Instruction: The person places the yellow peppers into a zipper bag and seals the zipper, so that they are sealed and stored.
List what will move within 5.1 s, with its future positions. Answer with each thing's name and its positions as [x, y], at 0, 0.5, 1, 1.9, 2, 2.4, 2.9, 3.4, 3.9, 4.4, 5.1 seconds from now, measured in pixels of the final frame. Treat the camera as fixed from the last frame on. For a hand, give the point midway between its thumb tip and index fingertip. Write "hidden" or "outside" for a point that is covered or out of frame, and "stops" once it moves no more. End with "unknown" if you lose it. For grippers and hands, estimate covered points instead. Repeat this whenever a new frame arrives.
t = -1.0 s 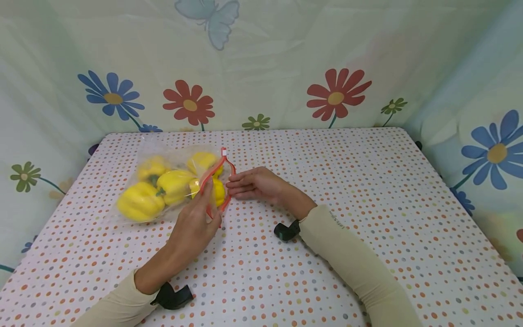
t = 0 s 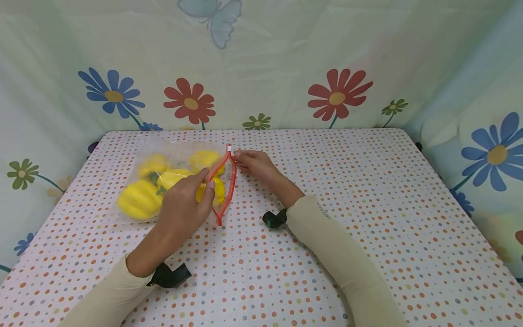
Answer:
clear zipper bag with red seal: [172, 182] [180, 186] [181, 182] stops
left hand: [223, 177] [214, 147] [225, 135] [230, 137] [230, 139] [233, 142] [238, 138] [240, 139] [237, 137] [237, 138] [233, 133]
right hand: [247, 153] [238, 153] [237, 154] [240, 147] [241, 146] [242, 145] [244, 141] [244, 142] [242, 151] [242, 158] [241, 170]

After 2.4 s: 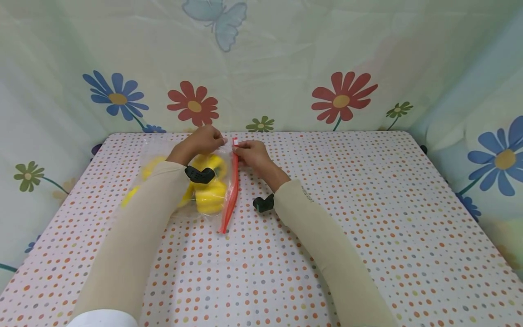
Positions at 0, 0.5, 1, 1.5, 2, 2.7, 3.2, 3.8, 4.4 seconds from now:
left hand: [236, 144] [242, 141] [243, 142] [241, 140] [240, 140] [236, 135] stops
right hand: [245, 148] [247, 144] [247, 145] [246, 154] [245, 161] [245, 173] [246, 185] [246, 195] [249, 207]

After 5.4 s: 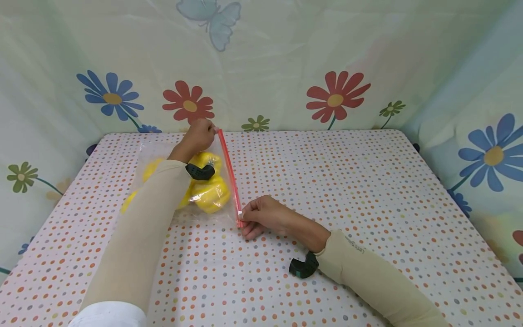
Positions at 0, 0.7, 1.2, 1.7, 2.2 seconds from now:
clear zipper bag with red seal: [186, 180] [188, 181] [188, 182] [194, 183] [211, 186]
yellow bell pepper: [211, 194] [211, 194] [211, 194] [215, 194] [241, 196]
left hand: [229, 132] [231, 132] [233, 133] [232, 138] [220, 140]
right hand: [252, 220] [252, 204] [244, 175] [251, 179] [274, 181]

